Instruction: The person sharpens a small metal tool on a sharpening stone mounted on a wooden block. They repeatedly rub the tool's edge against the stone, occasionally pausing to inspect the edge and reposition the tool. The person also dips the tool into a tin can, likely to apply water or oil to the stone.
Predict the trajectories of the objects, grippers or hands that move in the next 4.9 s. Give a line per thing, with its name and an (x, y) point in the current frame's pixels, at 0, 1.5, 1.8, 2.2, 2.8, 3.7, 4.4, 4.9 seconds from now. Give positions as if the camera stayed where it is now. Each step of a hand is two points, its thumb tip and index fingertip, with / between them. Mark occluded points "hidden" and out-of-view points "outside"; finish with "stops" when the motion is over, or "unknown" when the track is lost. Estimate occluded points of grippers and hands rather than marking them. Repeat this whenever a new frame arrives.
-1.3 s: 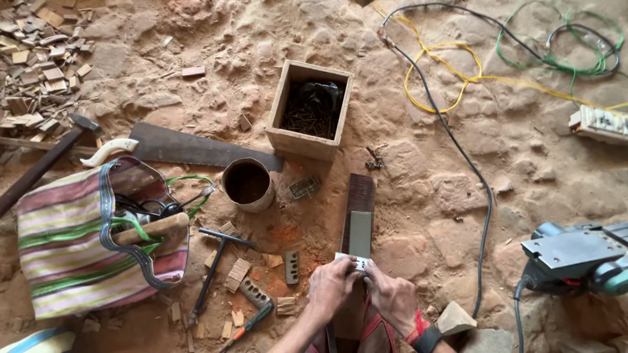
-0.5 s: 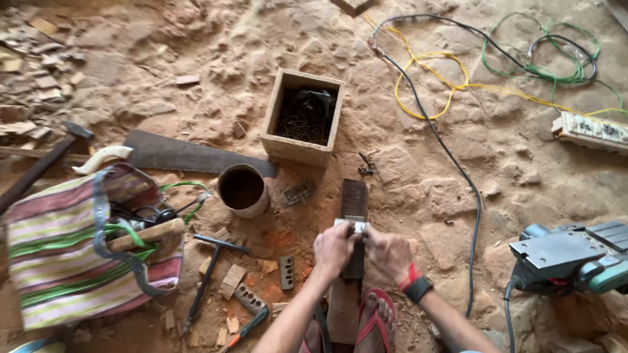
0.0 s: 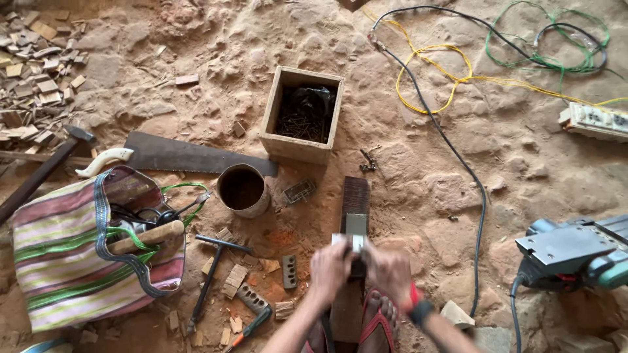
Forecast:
small silver metal planer blade: (349, 242) (347, 250) (348, 231) (349, 269) (353, 261) (354, 227) (353, 262) (354, 249)
left hand: (354, 248)/(348, 245) (351, 261)/(347, 251) (351, 241)/(347, 233) (353, 282)/(349, 270) (356, 274)/(351, 265) (359, 236)/(353, 231) (357, 269)/(354, 264) (358, 258)/(356, 250)
right hand: (362, 246)/(360, 229) (357, 255)/(355, 234) (360, 229)/(354, 224) (358, 271)/(358, 253) (363, 259)/(358, 244) (365, 231)/(362, 220) (361, 265)/(359, 244) (364, 257)/(362, 236)

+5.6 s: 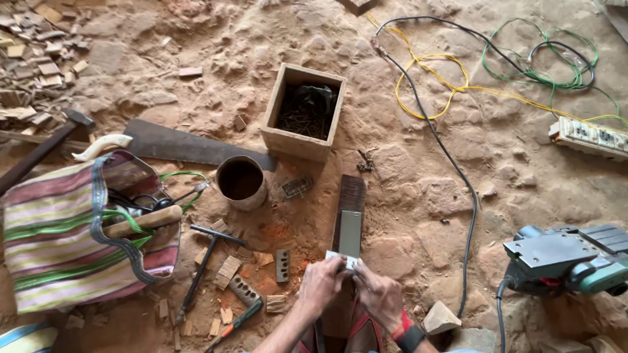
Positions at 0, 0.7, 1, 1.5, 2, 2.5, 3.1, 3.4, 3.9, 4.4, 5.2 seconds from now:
small silver metal planer blade: (342, 260) (345, 233) (346, 243) (347, 227) (350, 217) (348, 219) (346, 214) (341, 261) (341, 259) (346, 234) (343, 253)
left hand: (346, 268)/(343, 262) (347, 237)/(346, 238) (349, 250)/(348, 243) (352, 237)/(348, 227) (353, 226)/(350, 218) (351, 229)/(347, 225) (348, 224)/(346, 215) (343, 272)/(341, 259) (343, 268)/(342, 257) (348, 242)/(348, 234) (346, 259)/(344, 251)
right hand: (349, 267)/(349, 252) (349, 236)/(357, 219) (354, 246)/(354, 232) (356, 242)/(358, 225) (358, 219)/(357, 208) (355, 223)/(357, 213) (354, 214)/(356, 200) (352, 261)/(352, 244) (353, 264)/(352, 243) (357, 241)/(354, 225) (352, 257)/(351, 241)

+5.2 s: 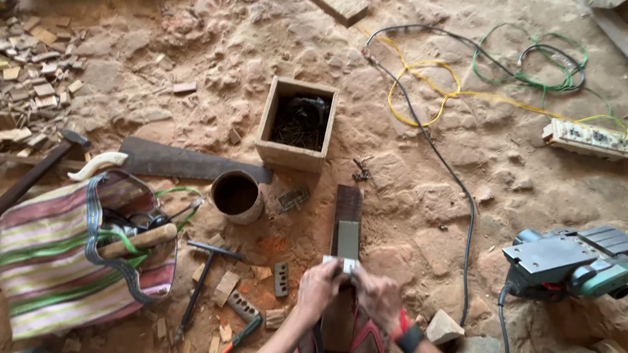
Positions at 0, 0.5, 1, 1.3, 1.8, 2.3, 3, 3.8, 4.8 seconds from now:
small silver metal planer blade: (341, 264) (341, 276) (342, 261) (340, 227) (339, 245) (339, 267) (341, 232) (342, 245) (346, 222)
left hand: (345, 270)/(342, 261) (344, 283)/(343, 274) (347, 272)/(347, 261) (346, 235)/(344, 228) (343, 254)/(342, 247) (345, 274)/(341, 262) (343, 238)/(344, 231) (346, 250)/(346, 242) (351, 227)/(350, 220)
right hand: (350, 267)/(348, 251) (351, 282)/(351, 266) (353, 270)/(351, 256) (353, 230)/(349, 221) (351, 247)/(348, 233) (348, 268)/(347, 252) (354, 234)/(350, 222) (355, 250)/(351, 235) (352, 222)/(351, 215)

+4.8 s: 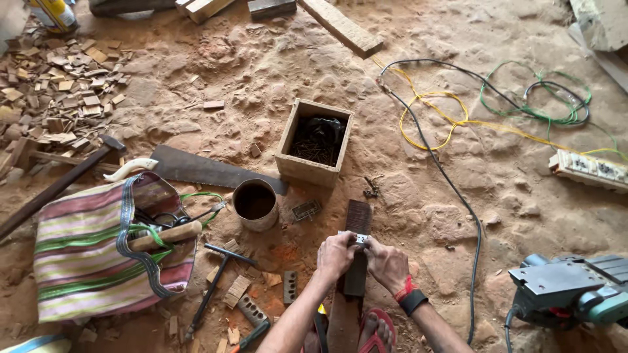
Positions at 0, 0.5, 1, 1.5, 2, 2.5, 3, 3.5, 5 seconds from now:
small silver metal planer blade: (354, 237) (355, 240) (352, 250) (352, 267) (349, 272) (350, 270) (352, 249) (353, 242) (346, 263)
left hand: (359, 243)/(358, 235) (359, 244)/(359, 240) (357, 256)/(356, 245) (354, 272)/(356, 262) (355, 278)/(352, 267) (355, 279)/(353, 267) (356, 255)/(357, 246) (357, 250)/(358, 241) (346, 275)/(344, 268)
right hand: (360, 237)/(359, 231) (360, 241)/(362, 231) (359, 255)/(359, 239) (363, 269)/(361, 254) (357, 275)/(358, 257) (359, 278)/(358, 259) (362, 248)/(359, 235) (360, 242)/(359, 228) (363, 260)/(352, 245)

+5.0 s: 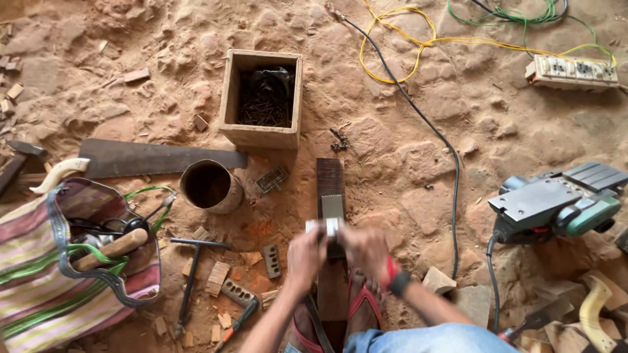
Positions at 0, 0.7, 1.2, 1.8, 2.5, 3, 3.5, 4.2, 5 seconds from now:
small silver metal planer blade: (324, 227) (323, 198) (325, 206) (324, 201) (325, 202) (323, 199) (325, 200) (323, 206) (326, 241)
left hand: (328, 236)/(325, 229) (330, 204)/(326, 197) (327, 209)/(326, 206) (328, 205)/(325, 199) (331, 205)/(326, 198) (329, 206)/(325, 197) (330, 210)/(327, 202) (330, 214)/(327, 206) (332, 249)/(328, 238)
right hand: (339, 223)/(325, 209) (323, 199)/(321, 183) (322, 211)/(325, 195) (323, 205)/(325, 188) (327, 208)/(323, 197) (324, 192)/(324, 187) (328, 198)/(329, 193) (330, 212)/(328, 199) (336, 244)/(330, 232)

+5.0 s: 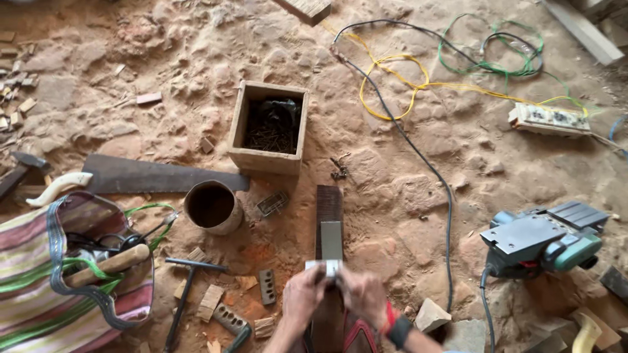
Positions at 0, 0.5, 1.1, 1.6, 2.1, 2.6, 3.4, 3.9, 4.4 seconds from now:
small silver metal planer blade: (323, 268) (324, 274) (324, 275) (326, 278) (327, 265) (324, 250) (325, 256) (325, 268) (326, 274)
left hand: (328, 277)/(324, 266) (332, 286)/(326, 273) (331, 287)/(324, 275) (333, 288)/(327, 277) (335, 276)/(328, 268) (329, 260)/(325, 251) (330, 267)/(325, 263) (332, 280)/(327, 272) (332, 284)/(326, 272)
right hand: (334, 270)/(329, 258) (335, 278)/(333, 260) (334, 277)/(331, 262) (341, 279)/(332, 263) (337, 266)/(331, 252) (337, 249)/(326, 232) (336, 261)/(329, 248) (340, 274)/(335, 256) (333, 272)/(328, 258)

